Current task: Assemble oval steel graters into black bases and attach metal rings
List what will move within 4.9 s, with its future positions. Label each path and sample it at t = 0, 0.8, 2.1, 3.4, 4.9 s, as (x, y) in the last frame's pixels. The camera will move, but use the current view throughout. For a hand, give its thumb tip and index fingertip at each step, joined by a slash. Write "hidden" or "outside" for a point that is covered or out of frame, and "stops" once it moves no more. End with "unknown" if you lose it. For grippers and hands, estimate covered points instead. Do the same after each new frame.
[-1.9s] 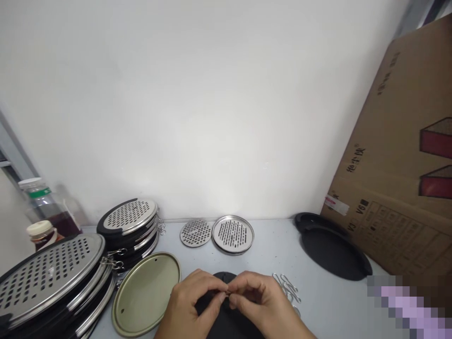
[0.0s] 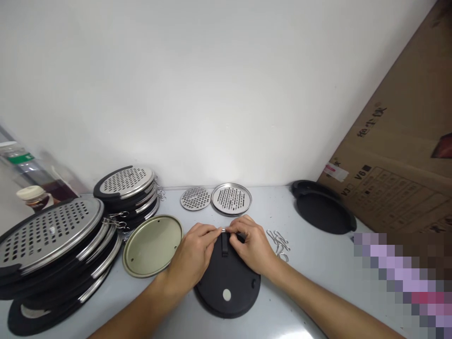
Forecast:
steel grater in black base: (227, 276) (227, 276) (239, 277) (264, 271) (177, 257)
metal ring with clip: (224, 230) (228, 231) (244, 235) (259, 224) hidden
left hand: (215, 237)/(229, 229) (218, 238)/(232, 232) outside/(240, 252) (244, 309)/(232, 244) (175, 196)/(184, 190)
right hand: (235, 233)/(226, 236) (237, 234)/(230, 239) (251, 236)/(246, 236) (310, 318)/(253, 217) (256, 212)/(243, 219)

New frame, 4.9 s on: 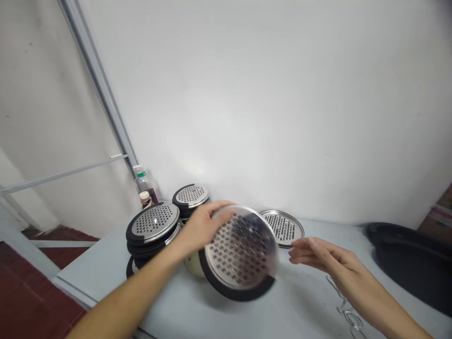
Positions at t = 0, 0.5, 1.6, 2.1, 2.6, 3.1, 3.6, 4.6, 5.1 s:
steel grater in black base: (239, 252) (157, 213) (181, 208) stops
olive green metal tray: (194, 265) (194, 265) (207, 243) (214, 238) (276, 286) (282, 301) (279, 300) (282, 305) (282, 305)
left hand: (235, 209)/(239, 207) (176, 193)/(175, 200) (220, 262)/(219, 269) (216, 252)/(212, 256) (281, 328)/outside (282, 287)/(286, 289) (266, 234)/(265, 223) (266, 240)/(264, 230) (265, 240)/(265, 232)
right hand: (307, 241)/(292, 247) (289, 257)/(282, 268) (289, 261)/(286, 267) (292, 258)/(288, 261) (309, 246)/(304, 253) (294, 268)/(289, 271) (295, 270)/(287, 265) (339, 281)/(327, 268) (331, 276)/(321, 272)

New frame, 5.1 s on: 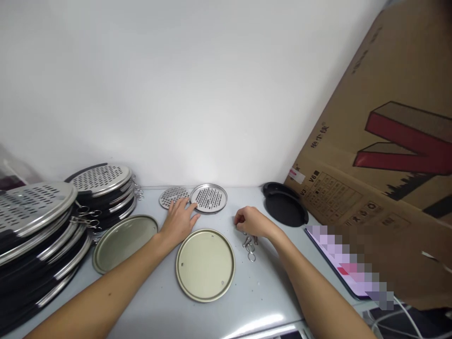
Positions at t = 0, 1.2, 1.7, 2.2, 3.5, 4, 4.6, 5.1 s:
flat perforated steel disc: (174, 197) (174, 200) (174, 198) (191, 207) (207, 261) (206, 260) (205, 262) (206, 268)
left hand: (198, 213)/(198, 206) (176, 208)/(167, 204) (178, 208)/(169, 198) (188, 225)/(184, 205) (194, 281)/(204, 250) (187, 276)/(199, 250) (188, 274)/(199, 250) (198, 240)/(201, 228)
right hand: (242, 227)/(236, 226) (229, 218)/(224, 213) (229, 218)/(224, 214) (233, 213)/(229, 209) (225, 234)/(219, 241) (223, 235)/(218, 239) (217, 244)/(214, 236) (222, 222)/(218, 220)

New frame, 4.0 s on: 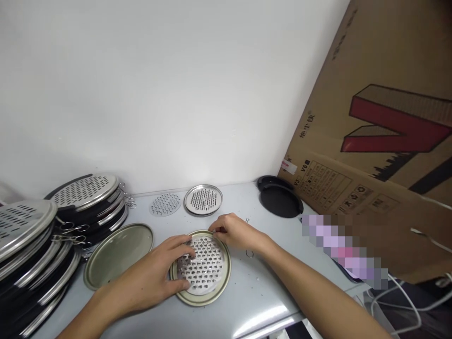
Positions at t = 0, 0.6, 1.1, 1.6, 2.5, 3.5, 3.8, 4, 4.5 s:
rimmed perforated steel grater lid: (203, 199) (203, 199) (203, 199) (206, 198) (203, 246) (198, 268) stops
left hand: (184, 283)/(194, 254) (185, 281)/(194, 254) (192, 244)/(195, 231) (206, 213)/(208, 216) (175, 249)/(179, 231) (189, 288)/(195, 239) (196, 313)/(202, 247) (196, 308)/(202, 246) (198, 302)/(206, 249)
right hand: (218, 236)/(213, 240) (212, 246)/(209, 238) (216, 222)/(212, 221) (225, 206)/(222, 209) (220, 234)/(214, 219) (228, 276)/(209, 225) (228, 285)/(205, 243) (230, 283)/(206, 242) (231, 284)/(205, 238)

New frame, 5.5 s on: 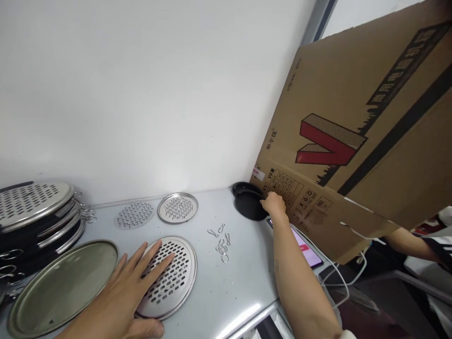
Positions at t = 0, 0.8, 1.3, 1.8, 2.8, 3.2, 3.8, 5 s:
rimmed perforated steel grater lid: (165, 278) (161, 280) (162, 265) (172, 271) (174, 273) (172, 236) hidden hidden
black oval base: (252, 206) (214, 222) (199, 247) (187, 264) (179, 270) (171, 247) (171, 281) (171, 286)
left hand: (157, 318)/(172, 258) (141, 327)/(158, 263) (145, 309)/(156, 252) (152, 319)/(164, 258) (152, 317)/(164, 249) (146, 258)/(143, 227) (147, 255)/(149, 241) (198, 251)/(205, 252)
right hand: (262, 200)/(267, 198) (223, 206)/(217, 197) (206, 223)/(203, 221) (194, 244)/(200, 249) (206, 319)/(176, 245) (175, 255)/(174, 238) (183, 252)/(185, 250) (226, 229)/(217, 225)

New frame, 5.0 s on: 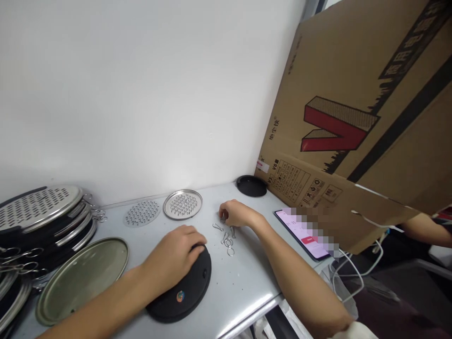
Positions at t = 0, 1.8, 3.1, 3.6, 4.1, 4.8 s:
small metal ring: (222, 216) hidden (161, 247) (161, 245) (160, 251) (162, 260)
small metal clip: hidden (219, 215) (215, 211) (175, 238) (168, 251) (169, 260)
right hand: (230, 224)/(221, 220) (226, 221)/(225, 221) (217, 214)/(214, 213) (176, 240)/(181, 237) (172, 253)/(176, 250) (169, 265)/(174, 265)

